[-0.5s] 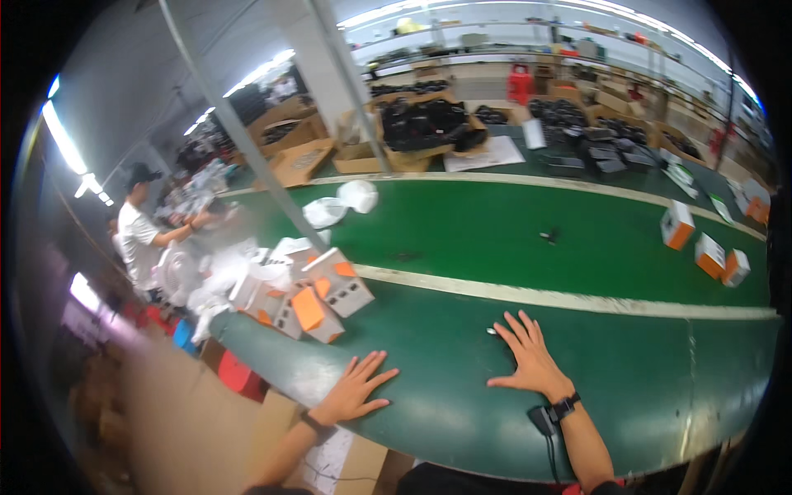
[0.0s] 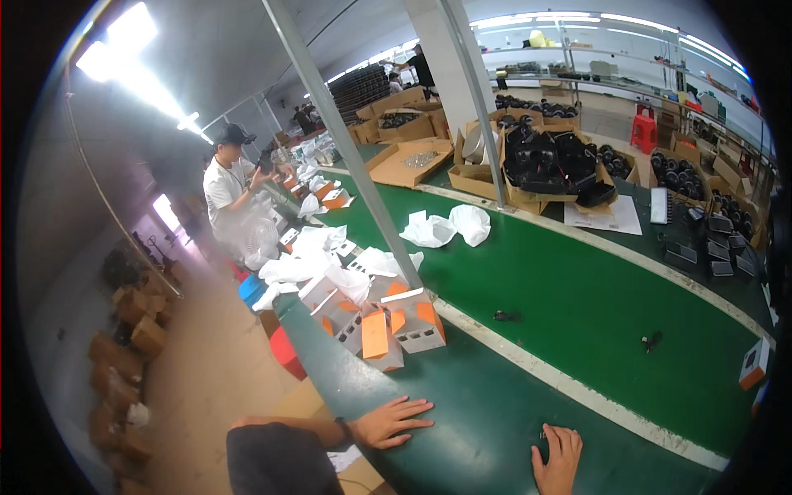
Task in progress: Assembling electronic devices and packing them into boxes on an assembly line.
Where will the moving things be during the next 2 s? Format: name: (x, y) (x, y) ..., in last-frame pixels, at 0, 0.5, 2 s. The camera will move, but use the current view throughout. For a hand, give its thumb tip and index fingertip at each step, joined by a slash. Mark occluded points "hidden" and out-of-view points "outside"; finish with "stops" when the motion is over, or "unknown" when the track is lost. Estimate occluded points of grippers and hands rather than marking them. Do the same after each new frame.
small coiled black USB cable: (542, 448) (560, 438) (567, 435)
left hand: (410, 434)/(435, 420) (427, 422)/(433, 411) (566, 433)/(584, 413)
right hand: (539, 448)/(549, 430) (553, 437)/(568, 416) (559, 441)/(582, 418)

